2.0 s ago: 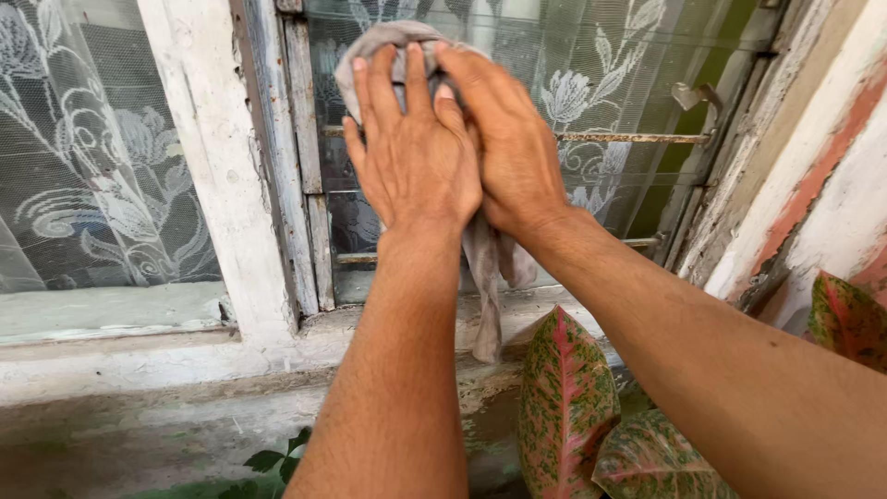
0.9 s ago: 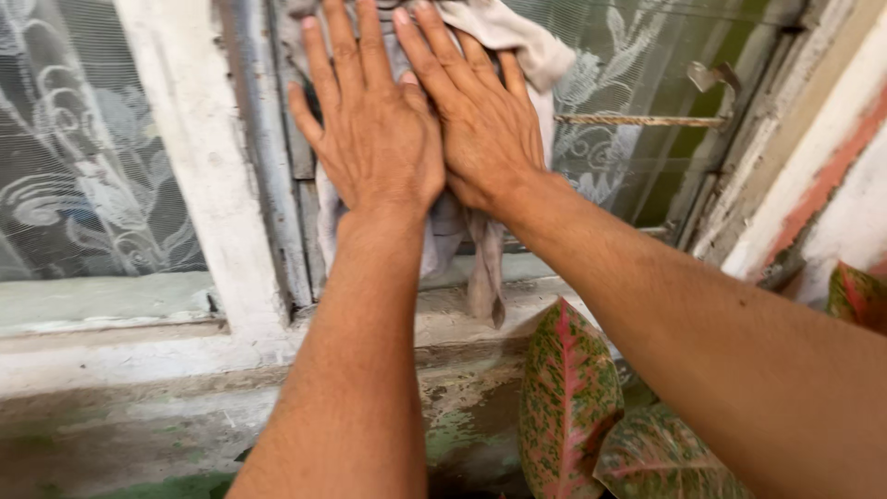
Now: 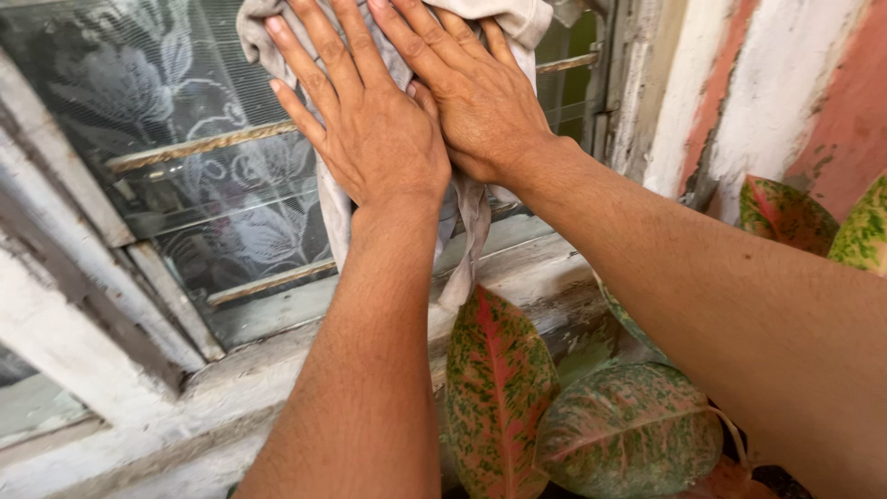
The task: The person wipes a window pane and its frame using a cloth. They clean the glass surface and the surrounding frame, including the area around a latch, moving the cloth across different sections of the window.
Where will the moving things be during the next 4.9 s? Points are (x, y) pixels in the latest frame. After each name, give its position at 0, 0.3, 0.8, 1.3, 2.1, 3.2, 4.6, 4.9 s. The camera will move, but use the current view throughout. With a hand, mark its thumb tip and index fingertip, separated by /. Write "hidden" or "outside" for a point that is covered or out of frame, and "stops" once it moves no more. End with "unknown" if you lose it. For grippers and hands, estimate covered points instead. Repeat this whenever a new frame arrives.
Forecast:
light grey cloth: (416, 90) (492, 88) (587, 77) (545, 150) (330, 165) (268, 232) (357, 252) (382, 248)
left hand: (417, 83)/outside (495, 76)/outside (570, 73)/outside (477, 163)/(480, 78) (216, 250)/(74, 184) (175, 285)/(72, 222) (224, 228)/(185, 239) (264, 203)/(273, 205)
right hand: (411, 88)/(381, 2) (492, 84)/outside (552, 95)/outside (522, 81)/(576, 35) (219, 217)/(176, 150) (222, 276)/(163, 217) (336, 286)/(294, 234) (357, 278)/(338, 218)

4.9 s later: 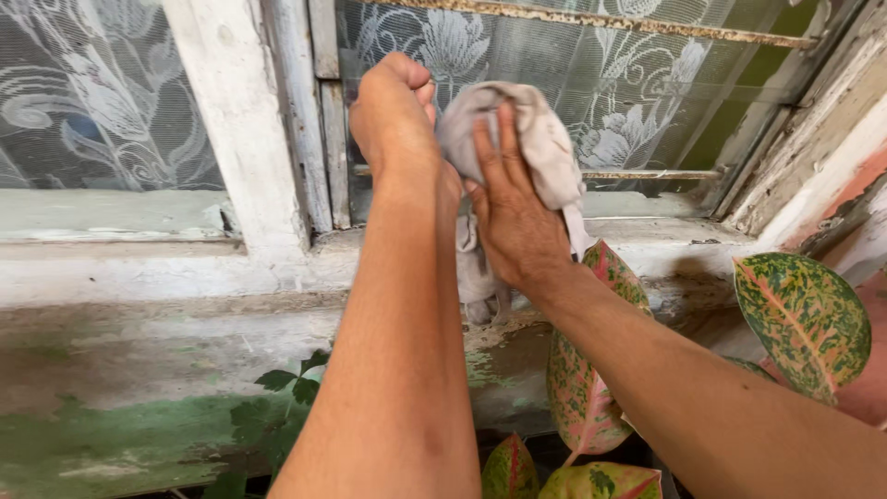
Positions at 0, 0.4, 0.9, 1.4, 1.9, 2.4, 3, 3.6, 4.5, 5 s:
light grey cloth: (510, 159) (524, 155) (599, 172) (559, 154) (564, 160) (567, 143) (470, 137) (415, 157) (448, 162) (500, 154)
left hand: (409, 71)/(417, 77) (385, 67)/(388, 79) (524, 97)/(526, 102) (532, 111)/(514, 119) (524, 102)/(523, 113) (510, 98)/(505, 86) (377, 103)/(371, 94) (407, 164)/(389, 95) (504, 146)/(464, 91) (561, 144)/(533, 85)
right hand: (471, 185)/(475, 112) (496, 171)/(496, 102) (586, 162)/(625, 106) (567, 117)/(587, 108) (585, 102)/(603, 114) (592, 97)/(619, 96) (485, 93)/(526, 75) (444, 139)/(444, 85) (521, 157)/(509, 99) (579, 146)/(584, 91)

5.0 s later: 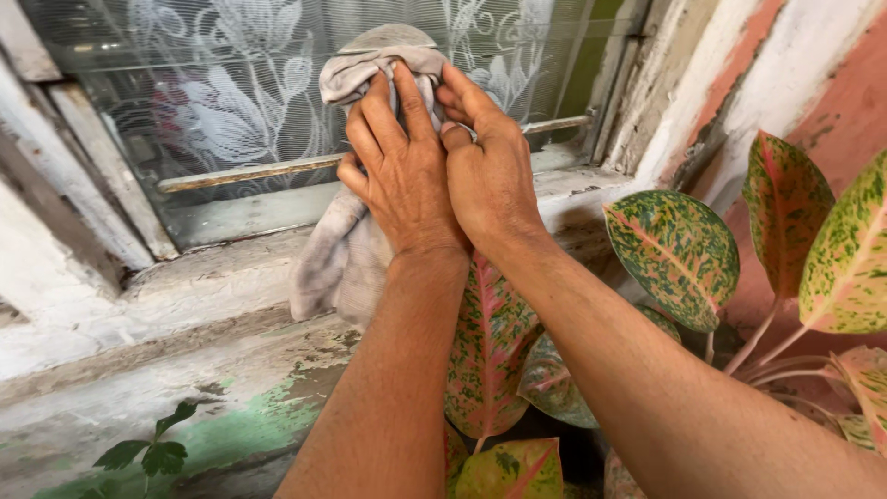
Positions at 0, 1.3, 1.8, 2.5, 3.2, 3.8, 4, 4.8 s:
light grey cloth: (374, 146) (577, 74) (581, 82) (593, 68) (525, 122) (446, 215) (435, 220) (276, 250)
left hand: (443, 126)/(394, 64) (656, 55)/outside (659, 69)/outside (626, 110)/(638, 39) (556, 187)/(518, 171) (481, 267)/(479, 273) (457, 282)/(466, 286) (351, 276)/(366, 276)
right hand: (455, 128)/(452, 65) (677, 48)/(690, 7) (664, 31)/outside (636, 49)/(660, 20) (519, 99)/(558, 66) (412, 157)/(446, 81) (404, 162)/(444, 78) (210, 137)/(155, 109)

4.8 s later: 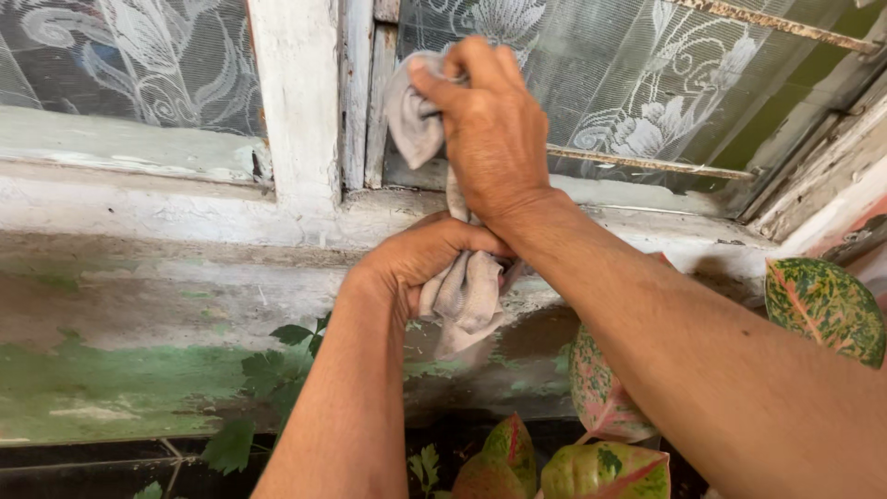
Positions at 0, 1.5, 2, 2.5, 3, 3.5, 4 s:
light grey cloth: (455, 208) (443, 218) (505, 246) (459, 226) (573, 219) (612, 208) (586, 157)
left hand: (507, 246)/(514, 249) (506, 250)/(502, 254) (559, 248)/(539, 248) (521, 238)/(516, 244) (606, 238)/(598, 248) (633, 225)/(610, 215) (601, 178)/(562, 194)
right hand: (436, 106)/(410, 76) (432, 154)/(388, 154) (485, 181)/(450, 181) (450, 155)/(394, 159) (588, 172)/(568, 162) (623, 176)/(610, 172) (610, 147)/(607, 132)

